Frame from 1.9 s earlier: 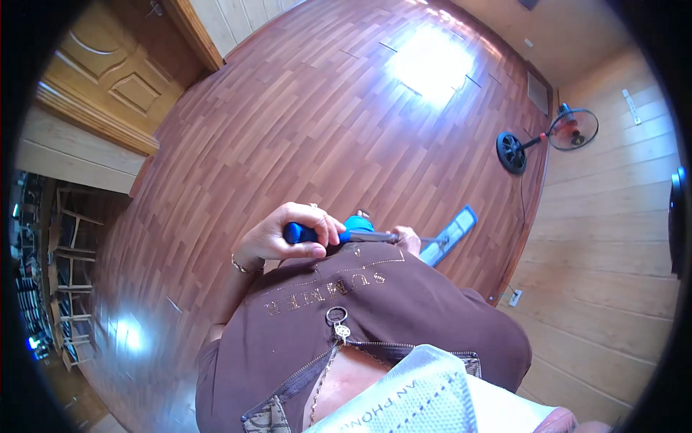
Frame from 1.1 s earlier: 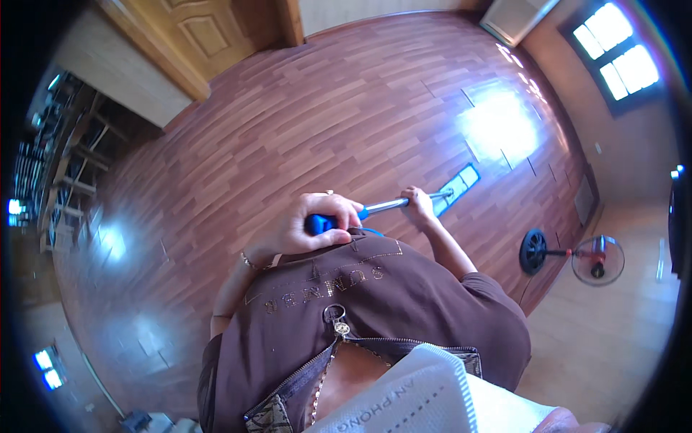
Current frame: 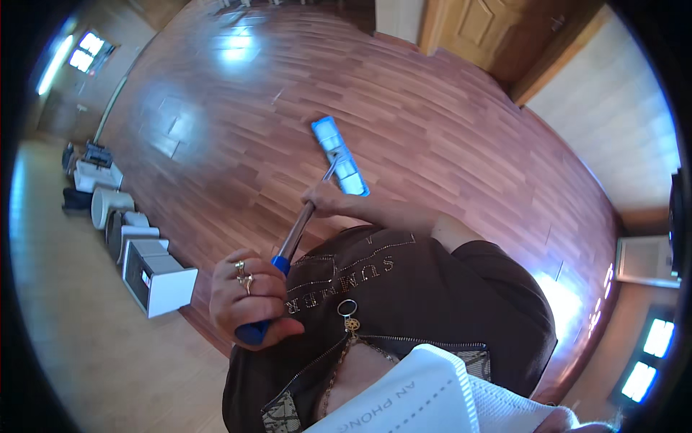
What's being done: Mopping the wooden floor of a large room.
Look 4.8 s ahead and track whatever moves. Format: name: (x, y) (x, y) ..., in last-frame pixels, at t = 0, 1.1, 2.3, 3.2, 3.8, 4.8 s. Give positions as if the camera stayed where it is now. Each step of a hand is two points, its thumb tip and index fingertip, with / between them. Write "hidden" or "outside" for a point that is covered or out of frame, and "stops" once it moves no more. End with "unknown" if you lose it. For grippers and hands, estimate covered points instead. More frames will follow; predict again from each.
blue flat mop with metal handle: (315, 199) (441, 195) (560, 242) (565, 272) (545, 225) (555, 320)
left hand: (307, 325)/(278, 308) (441, 273)/(434, 243) (556, 293)/(575, 286) unknown
right hand: (309, 211)/(310, 207) (420, 198)/(422, 194) (538, 240)/(546, 231) (581, 371)/(573, 363) (548, 261)/(542, 263) (557, 426)/(567, 415)

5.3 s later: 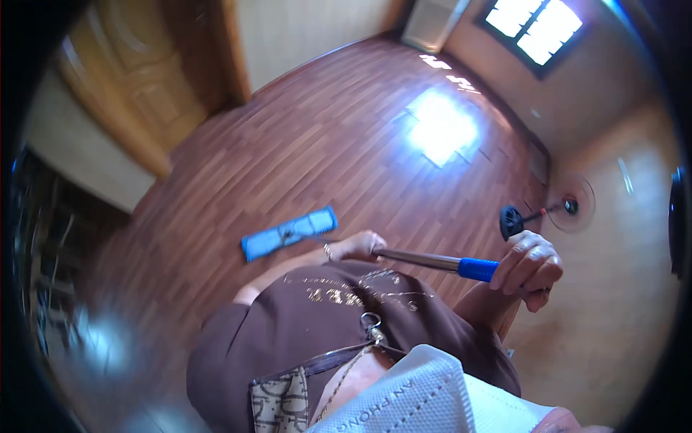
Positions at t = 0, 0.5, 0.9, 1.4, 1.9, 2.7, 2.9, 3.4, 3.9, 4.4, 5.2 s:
blue flat mop with metal handle: (376, 251) (368, 241) (360, 197) (351, 150) (369, 206) (359, 128) (351, 105) (320, 114) (260, 169) (215, 185) (137, 150)
left hand: (382, 263)/(377, 258) (356, 222)/(351, 225) (333, 194)/(330, 203) (318, 195)/(324, 203) (350, 244)/(359, 250) (336, 152)/(339, 163) (338, 126)/(338, 135) (318, 137)/(316, 137) (271, 179)/(270, 178) (235, 194)/(229, 181) (156, 249)/(148, 252)
right hand: (533, 313)/(530, 287) (502, 275)/(498, 255) (488, 157)/(483, 148) (436, 45)/(420, 34) (370, 71)/(367, 80) (453, 29)/(429, 25) (466, 33)/(443, 27) (448, 45)/(428, 41) (384, 106)/(365, 98) (312, 102)/(296, 95) (195, 107)/(196, 100)

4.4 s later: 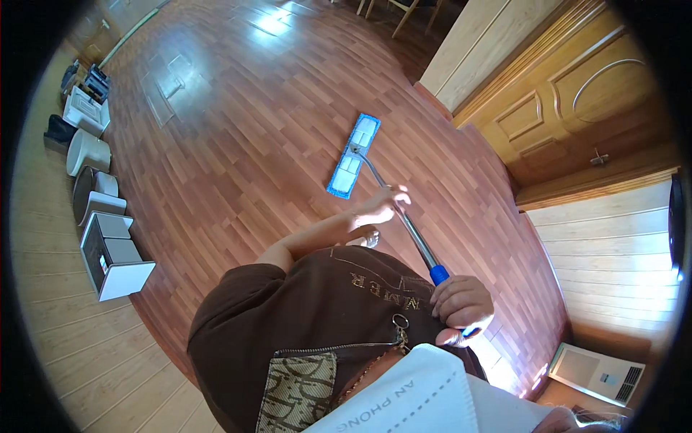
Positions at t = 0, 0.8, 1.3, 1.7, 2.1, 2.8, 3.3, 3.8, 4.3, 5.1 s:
blue flat mop with metal handle: (396, 205) (435, 112) (428, 103) (424, 102) (416, 95) (410, 81) (416, 108) (446, 145) (445, 169) (451, 115)
left hand: (396, 206)/(408, 202) (346, 113)/(343, 101) (369, 98)/(371, 84) (370, 87)/(370, 82) (371, 82)/(371, 77) (391, 108)/(400, 100) (408, 143)/(410, 142) (438, 182)/(440, 184) (430, 217)/(431, 214) (437, 132)/(429, 129)
right hand: (434, 346)/(452, 323) (471, 197)/(482, 191) (480, 194)/(484, 192) (483, 198)/(485, 192) (483, 189)/(486, 182) (482, 163)/(481, 156) (471, 130)/(475, 132) (461, 166)/(470, 168) (441, 158)/(452, 176) (531, 176)/(535, 174)

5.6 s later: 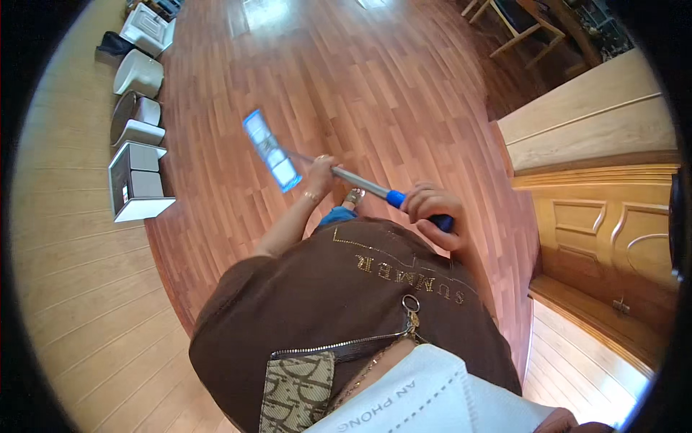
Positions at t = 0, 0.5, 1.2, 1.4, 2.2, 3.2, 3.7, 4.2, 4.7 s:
blue flat mop with metal handle: (333, 170) (286, 197) (343, 96) (402, 93) (490, 103) (371, 15) (306, 24) (308, 43) (378, 79)
left hand: (341, 169)/(335, 171) (301, 178)/(299, 179) (361, 130)/(361, 126) (413, 128)/(404, 125) (482, 137)/(482, 137) (381, 38)/(379, 38) (314, 45)/(310, 43) (317, 66)/(311, 68) (390, 110)/(381, 106)
right hand: (417, 227)/(423, 225) (350, 166)/(352, 169) (430, 117)/(434, 118) (466, 149)/(474, 146) (544, 128)/(540, 145) (389, 16)/(391, 14) (333, 21)/(330, 17) (356, 35)/(350, 31) (386, 129)/(395, 120)

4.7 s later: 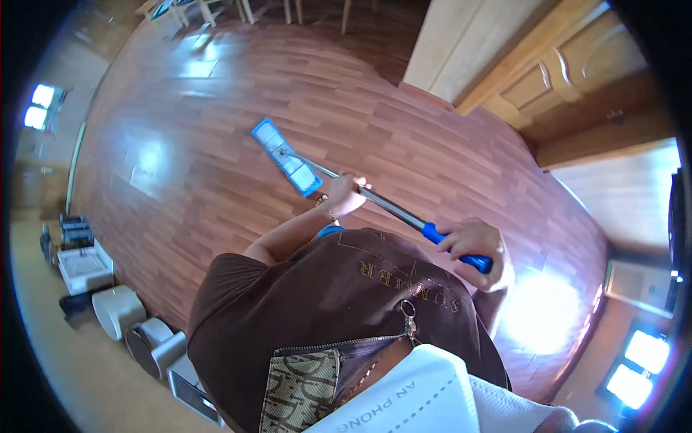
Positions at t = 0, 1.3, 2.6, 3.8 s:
blue flat mop with metal handle: (358, 188) (483, 278) (444, 250) (551, 351)
left hand: (369, 186)/(359, 190) (465, 273)/(460, 269) (416, 246)/(413, 250) (530, 344)/(529, 342)
right hand: (455, 269)/(455, 256) outside/(578, 402) (532, 236)/(530, 236) (568, 415)/(573, 407)

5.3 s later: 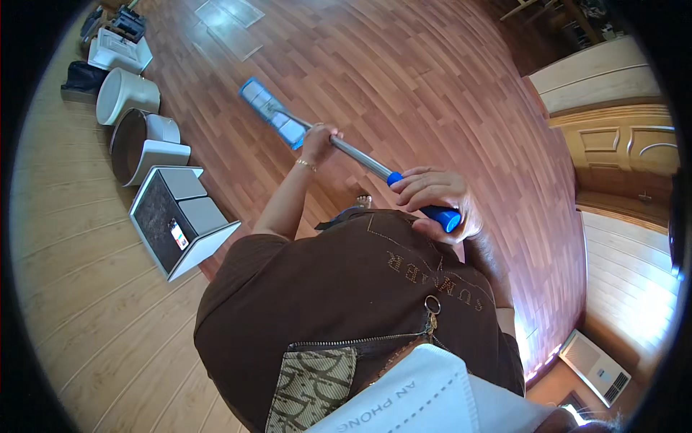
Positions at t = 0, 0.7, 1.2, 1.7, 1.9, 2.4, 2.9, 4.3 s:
blue flat mop with metal handle: (330, 139) (319, 239) (389, 328) (385, 383) (375, 366) (370, 316) (400, 281) (370, 346)
left hand: (341, 137)/(332, 143) (337, 213)/(328, 215) (400, 284)/(390, 281) (404, 338)/(405, 328) (359, 352)/(377, 342) (255, 385)/(250, 379) (331, 256)/(358, 255) (384, 328)/(390, 334)
right hand: (413, 221)/(414, 210) (384, 347)/(383, 344) (357, 430)/(364, 430) outside (344, 377)/(356, 371) (356, 257)/(362, 253) (397, 240)/(398, 241) (379, 321)/(373, 324)

